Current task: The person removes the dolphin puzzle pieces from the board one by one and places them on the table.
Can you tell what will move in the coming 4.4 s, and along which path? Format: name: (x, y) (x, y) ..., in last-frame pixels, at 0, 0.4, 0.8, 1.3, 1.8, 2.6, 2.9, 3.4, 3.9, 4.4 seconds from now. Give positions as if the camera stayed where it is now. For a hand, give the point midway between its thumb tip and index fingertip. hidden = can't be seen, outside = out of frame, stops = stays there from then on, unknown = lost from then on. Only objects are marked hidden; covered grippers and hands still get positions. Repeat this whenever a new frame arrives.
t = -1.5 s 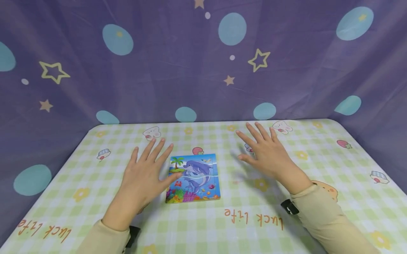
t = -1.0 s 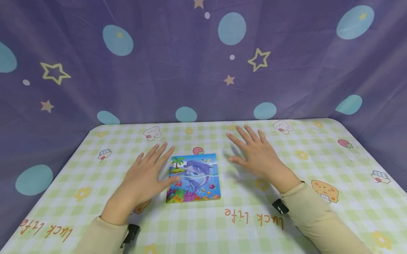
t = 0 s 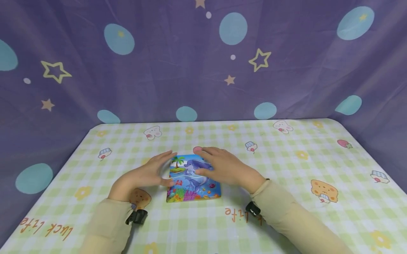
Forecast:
palm tree puzzle piece: (178, 162) (178, 162) (178, 162) (178, 162) (178, 162) (179, 162) (178, 162) (179, 159) (188, 154) (203, 147)
right hand: (190, 161) (181, 164) (177, 162) (175, 164) (174, 165) (174, 163) (174, 163) (173, 157) (182, 148) (199, 140)

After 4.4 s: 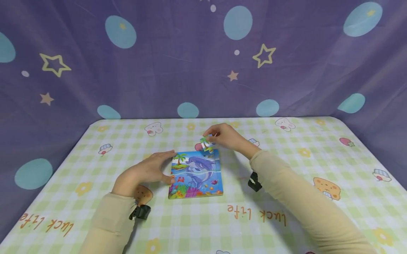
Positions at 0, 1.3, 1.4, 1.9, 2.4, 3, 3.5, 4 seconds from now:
palm tree puzzle piece: (206, 144) (233, 137) stops
right hand: (201, 137) (229, 131) (229, 132) (230, 136) (228, 135) (209, 140) (193, 151) (189, 159)

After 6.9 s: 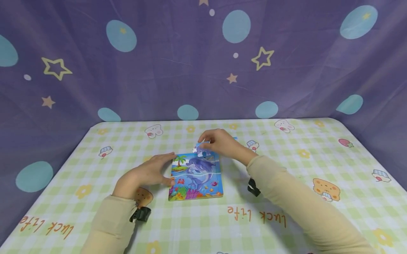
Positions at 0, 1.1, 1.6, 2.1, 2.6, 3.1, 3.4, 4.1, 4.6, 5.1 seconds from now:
dolphin head puzzle piece: (202, 149) (239, 141) (250, 140) (260, 137) (268, 137) (259, 138) (254, 140) stops
right hand: (194, 146) (230, 139) (242, 136) (253, 134) (260, 134) (252, 134) (247, 135) (244, 136) (226, 142) (213, 150)

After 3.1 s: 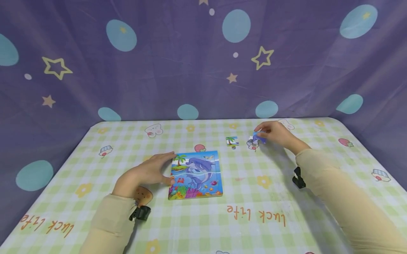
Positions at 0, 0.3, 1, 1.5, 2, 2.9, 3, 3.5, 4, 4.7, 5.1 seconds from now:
sky and dolphin back puzzle piece: (211, 158) (211, 158) (211, 158) (211, 158) (211, 158) (211, 158) (211, 158) (209, 157) (209, 157) (213, 153) (223, 151)
right hand: (251, 133) (247, 135) (244, 136) (226, 141) (212, 150) (202, 161) (202, 161) (202, 161) (201, 160) (208, 151) (219, 147)

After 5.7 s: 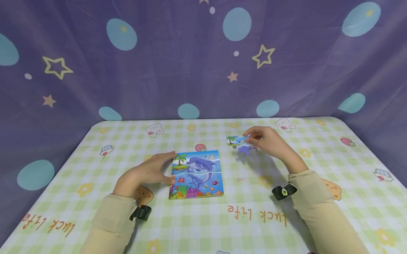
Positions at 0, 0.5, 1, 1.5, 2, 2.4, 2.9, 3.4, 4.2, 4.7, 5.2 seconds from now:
sky and dolphin back puzzle piece: (242, 143) (256, 140) (264, 136) (271, 140) stops
right hand: (240, 139) (253, 133) (261, 131) (268, 134) (270, 138) (269, 135) (249, 137) (230, 145) (208, 159) (193, 162) (181, 163)

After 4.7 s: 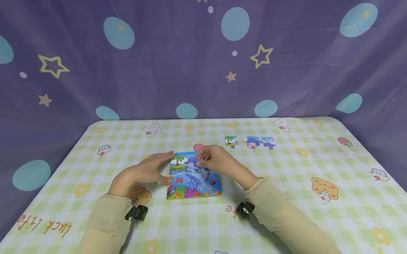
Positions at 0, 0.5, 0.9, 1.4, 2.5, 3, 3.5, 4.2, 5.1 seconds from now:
blue sea puzzle piece: (178, 174) (178, 174) (178, 174) (178, 174) (176, 174) (177, 174) (179, 175) (187, 165) (218, 150)
right hand: (192, 162) (179, 163) (172, 168) (171, 174) (172, 171) (172, 170) (171, 170) (179, 159) (209, 145)

